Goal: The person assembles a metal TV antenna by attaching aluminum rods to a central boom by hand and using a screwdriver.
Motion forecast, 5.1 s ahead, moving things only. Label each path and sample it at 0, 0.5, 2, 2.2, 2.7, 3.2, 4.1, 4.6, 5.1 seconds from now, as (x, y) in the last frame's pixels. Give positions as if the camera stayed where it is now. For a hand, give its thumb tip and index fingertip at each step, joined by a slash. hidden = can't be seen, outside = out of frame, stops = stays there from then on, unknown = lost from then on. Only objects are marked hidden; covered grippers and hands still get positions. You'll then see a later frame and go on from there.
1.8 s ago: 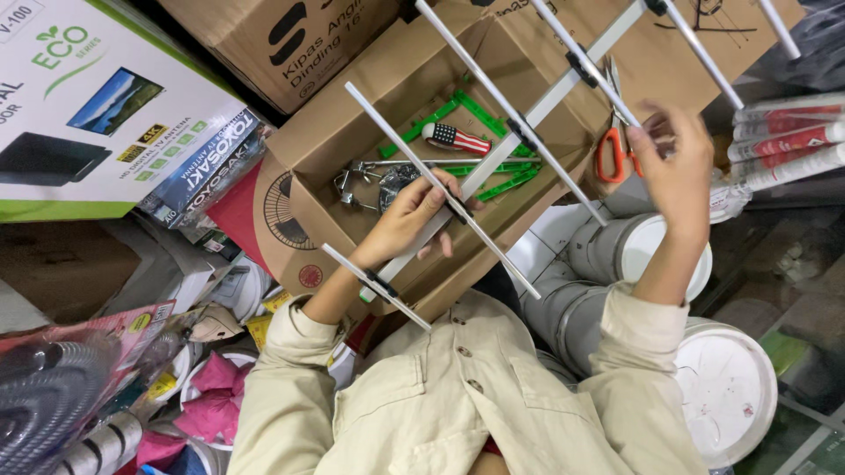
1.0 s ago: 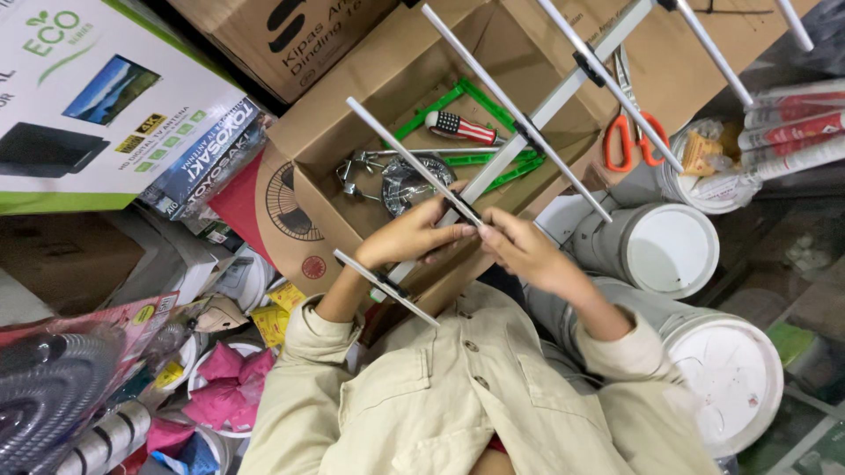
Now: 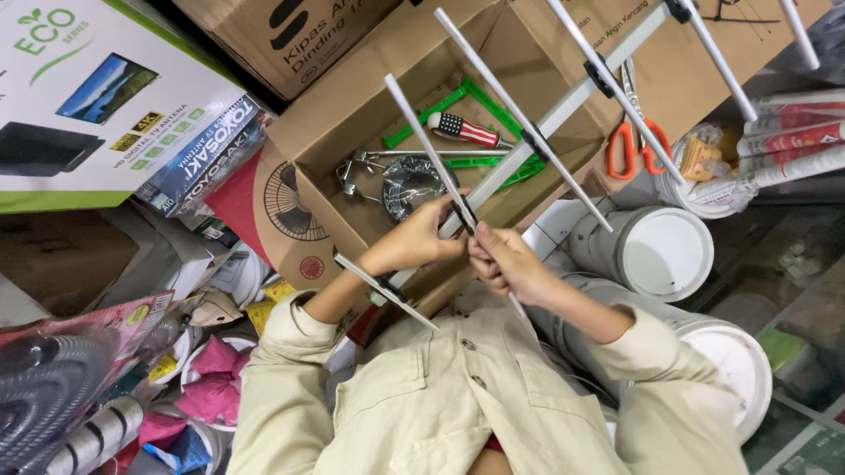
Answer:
metal TV antenna boom with cross rods: (535, 142) (538, 143) (547, 111) (551, 114) (547, 124) (552, 118) (552, 124) (546, 121) (543, 118)
aluminum rod: (458, 199) (452, 202) (457, 171) (461, 173) (457, 190) (480, 190) (495, 211) (570, 145) (616, 238)
left hand: (465, 246)/(473, 192) (465, 237)/(473, 191) (472, 205)/(483, 160) (475, 210)/(488, 165) (474, 217)/(487, 171) (484, 218)/(495, 171) (493, 210)/(495, 164) (472, 215)/(488, 174) (467, 190)/(485, 180)
right hand: (486, 224)/(489, 259) (489, 221)/(502, 253) (421, 306)/(444, 303) (426, 305)/(446, 307) (501, 237)/(519, 216) (502, 197)/(521, 233) (503, 200)/(507, 234) (620, 211)/(611, 212) (669, 273)/(668, 259)

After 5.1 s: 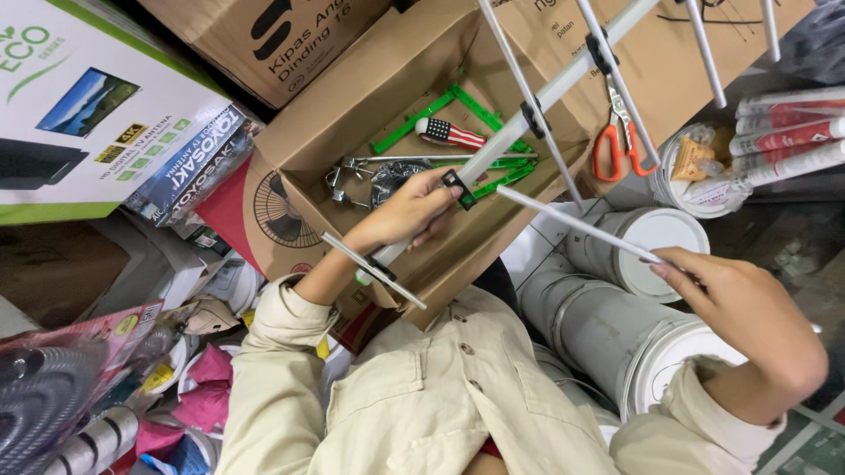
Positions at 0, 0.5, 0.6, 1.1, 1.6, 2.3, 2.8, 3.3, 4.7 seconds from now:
metal TV antenna boom with cross rods: (531, 117) (504, 80) (507, 80) (510, 79) (514, 83) (514, 56) (504, 29) (501, 43) (537, 100)
aluminum rod: (601, 236) (534, 194) (537, 166) (535, 137) (542, 138) (554, 133) (512, 116) (495, 130) (495, 130)
screwdriver with American flag handle: (458, 135) (458, 135) (458, 135) (458, 135) (458, 135) (458, 135) (458, 135) (472, 150) (626, 214)
left hand: (456, 190)/(475, 179) (444, 165)/(473, 157) (445, 166)/(475, 158) (444, 167)/(473, 157) (446, 169)/(470, 150) (431, 137)/(460, 122) (421, 117)/(452, 107) (431, 155)/(458, 121) (466, 199)/(476, 145)
right hand: (657, 271)/(656, 257) (520, 200)/(514, 194) (520, 177)/(516, 176) (520, 167)/(519, 134) (621, 149)/(630, 128) (615, 165)/(629, 148) (598, 141)/(608, 130) (432, 133)/(435, 120) (637, 237)/(720, 196)

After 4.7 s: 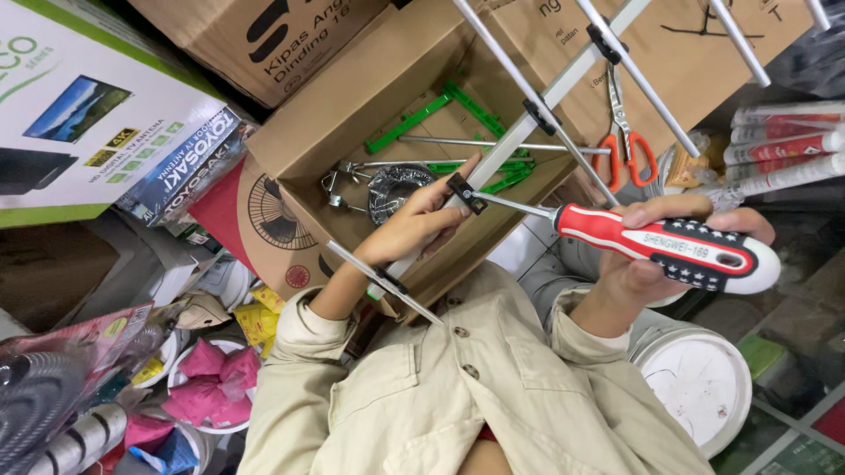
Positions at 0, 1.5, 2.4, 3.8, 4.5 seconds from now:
metal TV antenna boom with cross rods: (537, 115) (545, 130) (544, 126) (536, 114) (543, 123)
screwdriver with American flag handle: (627, 236) (587, 282) (607, 272) (607, 263) (618, 275)
right hand: (639, 261)/(720, 218) (581, 293)/(578, 223) (592, 272)/(591, 240) (613, 239)/(623, 207) (609, 274)/(616, 247)

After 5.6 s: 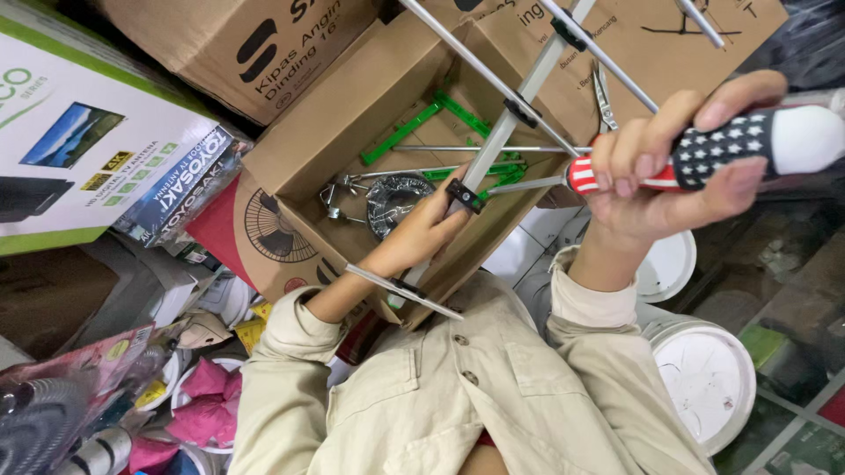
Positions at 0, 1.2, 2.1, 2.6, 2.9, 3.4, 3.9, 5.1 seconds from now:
screwdriver with American flag handle: (650, 165) (584, 173) (586, 215) (586, 210) (589, 199) (564, 243) (586, 214) (577, 222)
left hand: (466, 211)/(468, 158) (467, 212)/(476, 193) (451, 178)/(476, 171) (448, 172)/(479, 172) (449, 160)/(486, 184) (449, 166)/(471, 193) (448, 163)/(476, 191) (471, 191)/(472, 198)
right hand: (768, 180)/(717, 122) (620, 199)/(595, 142) (581, 217)/(590, 191) (671, 257)/(570, 246) (641, 259)/(589, 234) (602, 283)/(560, 247) (623, 241)/(600, 203) (594, 255)/(578, 216)

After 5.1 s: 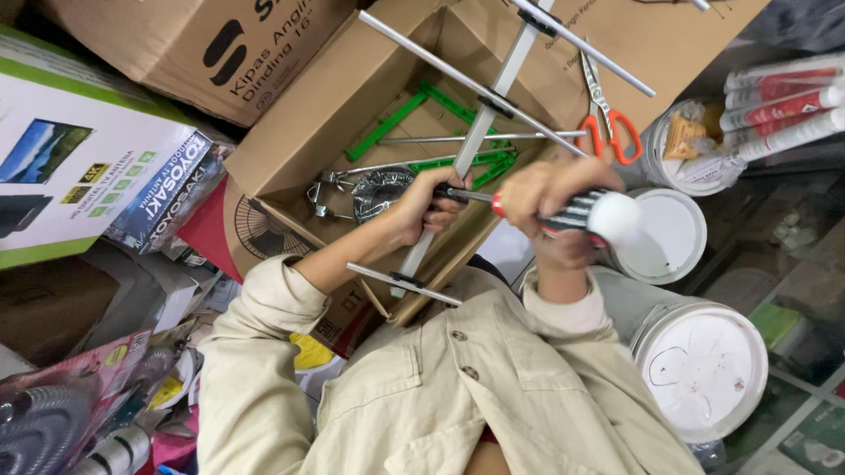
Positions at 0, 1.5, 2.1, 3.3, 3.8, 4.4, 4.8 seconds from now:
screwdriver with American flag handle: (552, 210) (514, 183) (514, 225) (509, 229) (529, 243) (520, 186) (535, 205)
left hand: (459, 183)/(460, 189) (460, 178)/(439, 197) (462, 172)/(461, 189) (460, 170)/(460, 184) (458, 169)/(456, 184) (459, 167)/(448, 186) (460, 170)/(464, 181)
right hand: (569, 243)/(555, 203) (562, 238)/(501, 185) (537, 277)/(516, 251) (494, 268)/(494, 247) (528, 254)/(536, 229) (538, 243)/(520, 212) (541, 239)/(533, 213)

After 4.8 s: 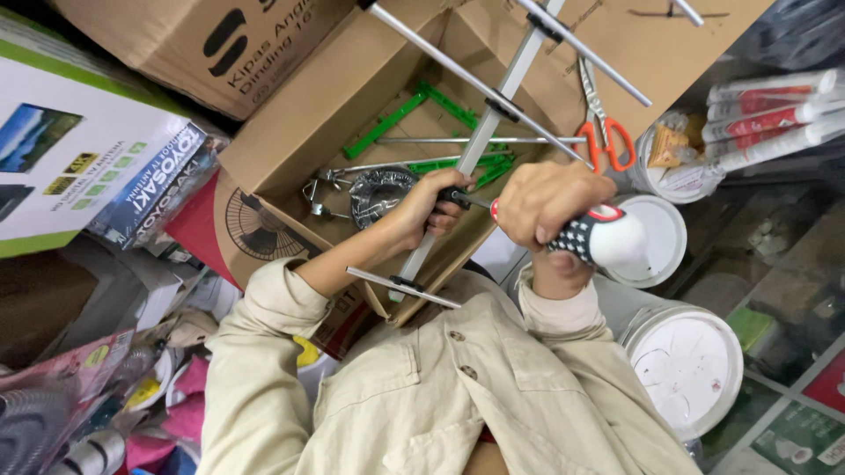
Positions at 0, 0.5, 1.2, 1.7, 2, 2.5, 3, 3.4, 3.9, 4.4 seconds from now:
screwdriver with American flag handle: (554, 227) (563, 244) (558, 219) (544, 248) (566, 218) (537, 240) (537, 260) (522, 231) (532, 243) (542, 259)
left hand: (464, 177)/(467, 188) (463, 180)/(465, 189) (462, 178)/(462, 193) (466, 181)/(465, 191) (466, 183)/(469, 197) (463, 182)/(466, 195) (463, 184)/(464, 193) (462, 180)/(438, 202) (463, 183)/(455, 201) (464, 184)/(466, 195)
right hand: (563, 263)/(550, 233) (583, 249)/(590, 226) (576, 257)/(563, 232) (551, 282)/(536, 255) (635, 279)/(566, 250) (567, 295)/(523, 262) (546, 296)/(542, 244) (508, 300)/(515, 257) (503, 264)/(514, 252) (525, 250)/(524, 244)

